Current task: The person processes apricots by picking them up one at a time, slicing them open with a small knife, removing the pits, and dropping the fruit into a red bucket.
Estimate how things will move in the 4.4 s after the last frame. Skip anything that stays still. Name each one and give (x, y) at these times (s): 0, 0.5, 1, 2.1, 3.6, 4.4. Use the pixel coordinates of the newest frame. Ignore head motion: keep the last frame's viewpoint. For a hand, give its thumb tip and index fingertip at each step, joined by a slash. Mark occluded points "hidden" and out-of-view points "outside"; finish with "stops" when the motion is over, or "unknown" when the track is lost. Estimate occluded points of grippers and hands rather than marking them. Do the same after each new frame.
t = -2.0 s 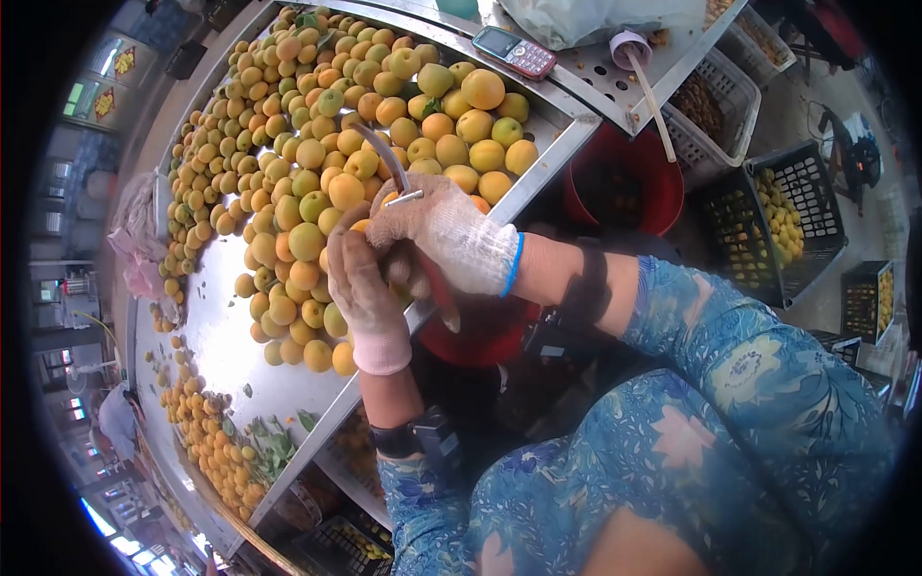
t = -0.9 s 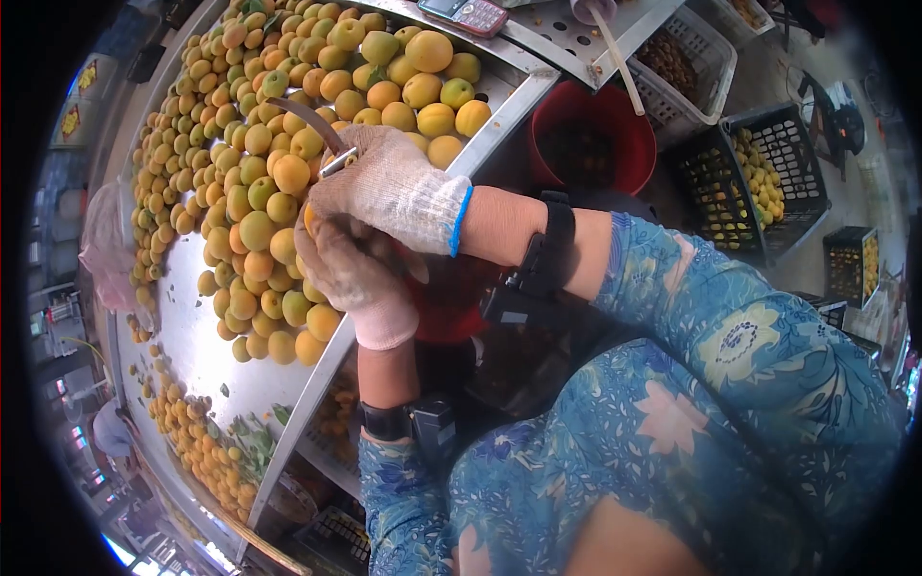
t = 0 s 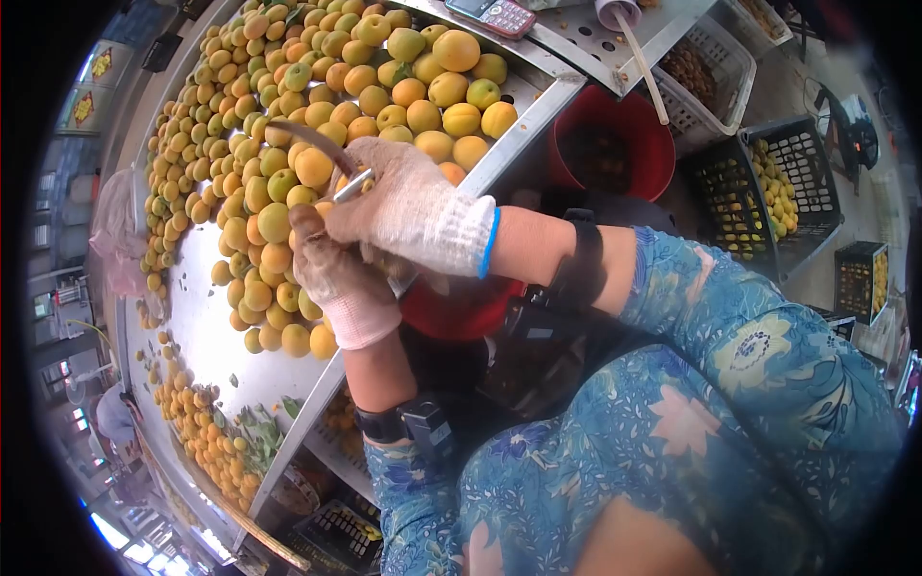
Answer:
curved knife with red handle: (354, 179) (368, 155) (373, 145) (346, 157) (334, 236) (335, 234)
orange apricot: (324, 212) (290, 223) (308, 239) hidden hidden hidden
yellow-orange apricot: (323, 341) hidden hidden (289, 342) (309, 261) (275, 236)
left hand: (292, 212)/(329, 201) (274, 218)/(285, 191) (271, 234)/(285, 207) (311, 332)/(311, 333) (282, 251)/(298, 235) (248, 254)/(278, 205)
right hand: (328, 221)/(339, 197) (341, 181)/(342, 173) (348, 140)/(320, 128) (355, 191)/(345, 177) (349, 264)/(356, 239) (332, 257)/(358, 241)

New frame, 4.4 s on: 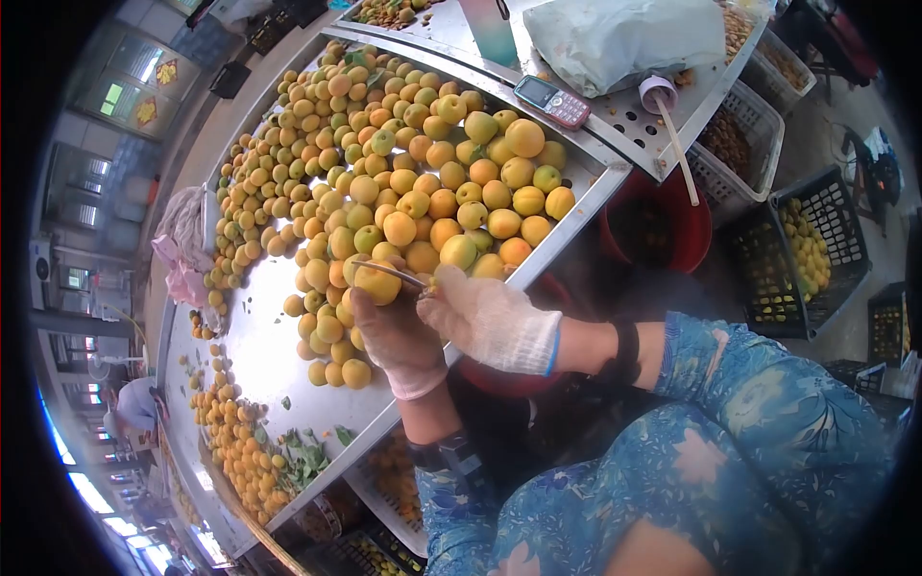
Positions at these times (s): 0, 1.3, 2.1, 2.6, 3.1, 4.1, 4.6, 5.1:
curved knife with red handle: (428, 288) (413, 306) (437, 298) (448, 298) (456, 266) (528, 187) (507, 175) (518, 162)
yellow-orange apricot: (376, 282) (373, 293) (412, 292) (423, 300) (422, 280) (474, 306) (495, 325) (486, 318)
left hand: (351, 294)/(378, 258) (328, 295)/(367, 265) (426, 280)/(419, 280) (440, 293)/(426, 282) (411, 288)/(392, 252) (428, 266)/(481, 261) (484, 293)/(476, 261) (496, 303)/(449, 266)
right hand: (425, 306)/(444, 296) (413, 322)/(434, 305) (449, 309)/(449, 286) (438, 318)/(439, 300) (445, 303)/(454, 295) (464, 217)/(458, 187) (450, 237)/(443, 203) (496, 145)/(482, 196)

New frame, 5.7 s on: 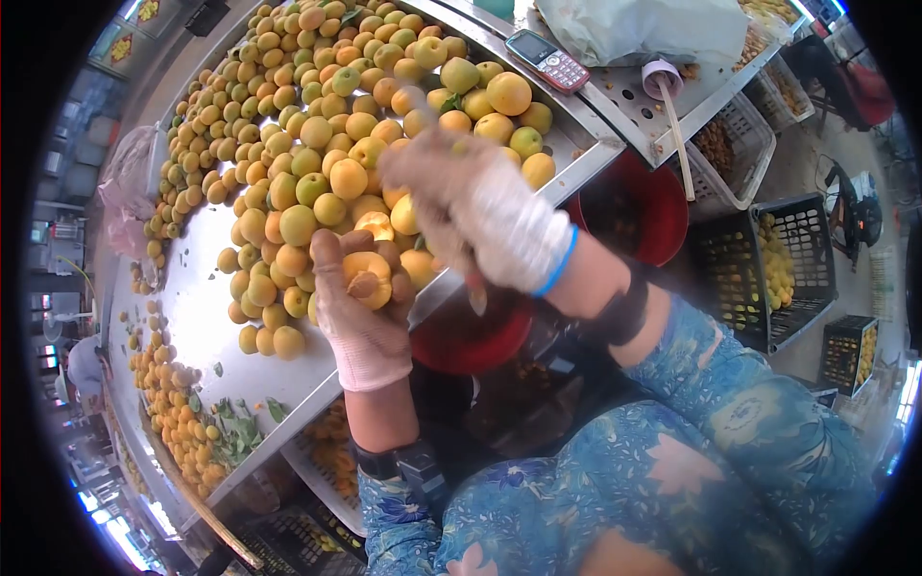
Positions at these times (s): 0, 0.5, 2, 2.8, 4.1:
curved knife with red handle: (436, 151) (415, 203) (455, 205) (559, 124) (537, 527)
yellow-orange apricot: (366, 279) (340, 281) (271, 282) hidden hidden
yellow apricot: (288, 341) (288, 341) (288, 341) (288, 341) (492, 543)
left hand: (319, 234)/(363, 237) (289, 250)/(336, 238) (297, 279)/(255, 263) (262, 377)/(255, 373) outside/(479, 473)
right hand: (400, 158)/(395, 175) (374, 227)/(377, 236) (450, 244)/(446, 243) (545, 129)/(521, 107) (553, 533)/(555, 500)

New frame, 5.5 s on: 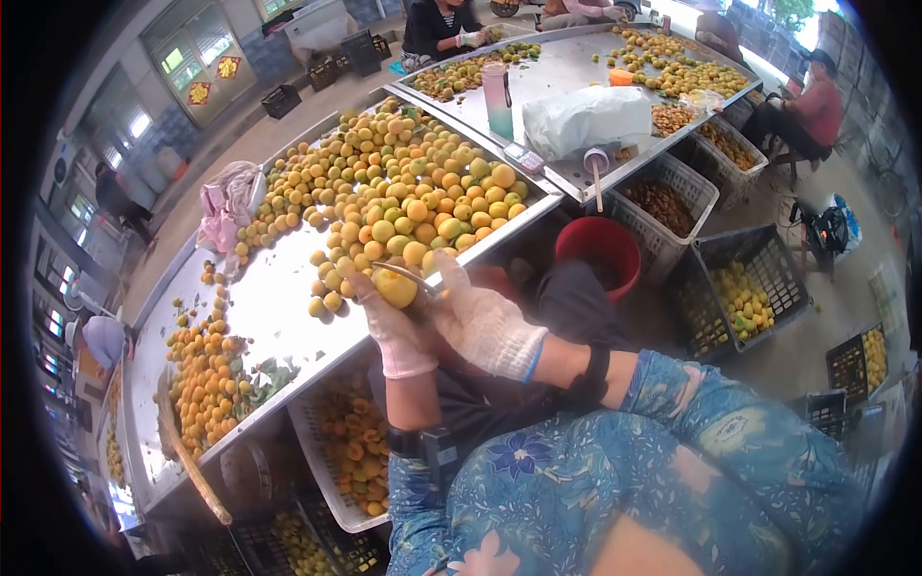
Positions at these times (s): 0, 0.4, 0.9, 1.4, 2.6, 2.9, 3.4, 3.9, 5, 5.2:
curved knife with red handle: (431, 287) (432, 289) (441, 285) hidden hidden hidden (487, 289) (510, 254) (516, 242) (518, 244)
yellow apricot: (395, 285) (401, 285) (414, 277) (433, 264) (494, 270) (510, 274) (510, 280) (485, 257) (493, 286) (494, 282)
left hand: (350, 273)/(380, 250) (349, 275)/(396, 253) (396, 272)/(399, 251) (407, 253)/(418, 240) (499, 271)/(486, 261) (506, 276)/(494, 255) (502, 293)/(485, 264) (471, 261)/(468, 259) (496, 294)/(484, 265) (493, 287)/(484, 265)
right hand: (437, 313)/(449, 249) (436, 314)/(441, 263) (446, 291)/(448, 279) (468, 289)/(475, 252) (493, 298)/(488, 300) (490, 307)/(484, 307) (496, 311)/(481, 303) (489, 275)/(482, 258) (501, 265)/(506, 278) (496, 257)/(503, 274)

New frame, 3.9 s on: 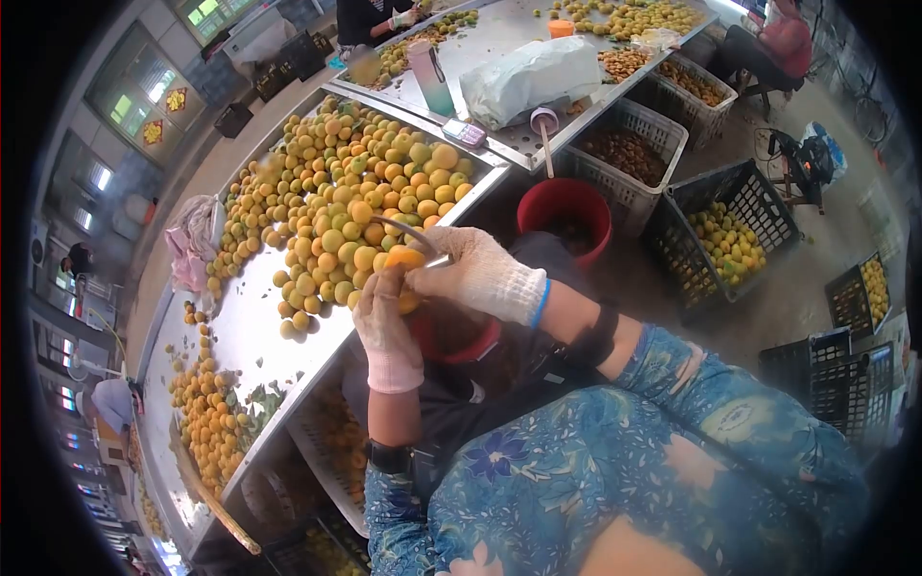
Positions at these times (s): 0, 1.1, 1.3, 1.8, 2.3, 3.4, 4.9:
curved knife with red handle: (436, 256) (437, 244) (439, 246) (432, 253) (434, 265) (458, 235) (411, 230)
yellow apricot: (403, 269) (415, 302) (425, 291) (417, 292) (422, 294) (429, 261) hidden
left hand: (394, 274)/(398, 267) (426, 305)/(410, 274) (425, 295)/(413, 272) (412, 290)/(408, 280) (406, 275)/(417, 273) (389, 288)/(396, 283) (284, 337)/(265, 326)
right hand: (415, 285)/(408, 266) (422, 274)/(435, 285) (418, 265)/(431, 280) (409, 268)/(423, 285) (406, 272)/(420, 288) (430, 237)/(436, 252) (398, 219)/(392, 219)

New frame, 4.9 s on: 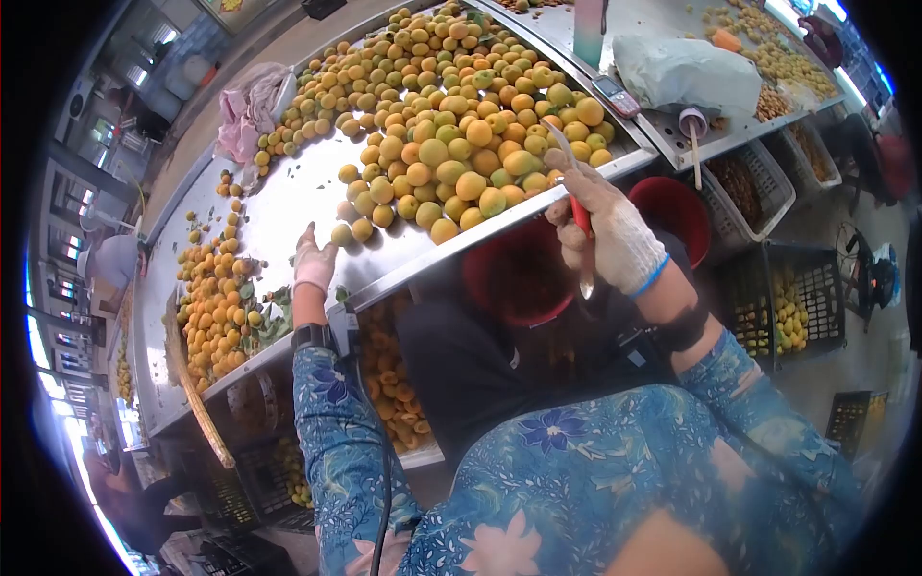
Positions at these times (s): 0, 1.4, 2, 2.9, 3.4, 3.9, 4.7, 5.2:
curved knife with red handle: (578, 190) (501, 147) (493, 147) (498, 158) (496, 168) (503, 170) (498, 160) (495, 164)
yellow-green apricot: (341, 235) (452, 161) (475, 161) (485, 160) (483, 171) (465, 163) (480, 147) (469, 157)
left hand: (336, 244)/(316, 224) (457, 173)/(451, 157) (458, 141)/(476, 150) (472, 133)/(488, 151) (474, 148)/(481, 158) (453, 142)/(468, 146) (474, 134)/(475, 129) (469, 153)/(462, 153)
right hand: (572, 172)/(553, 166) (506, 165)/(491, 139) (499, 160)/(492, 129) (501, 172)/(502, 136) (496, 183)/(500, 161) (498, 176)/(511, 143) (496, 168)/(507, 143) (491, 180)/(502, 142)

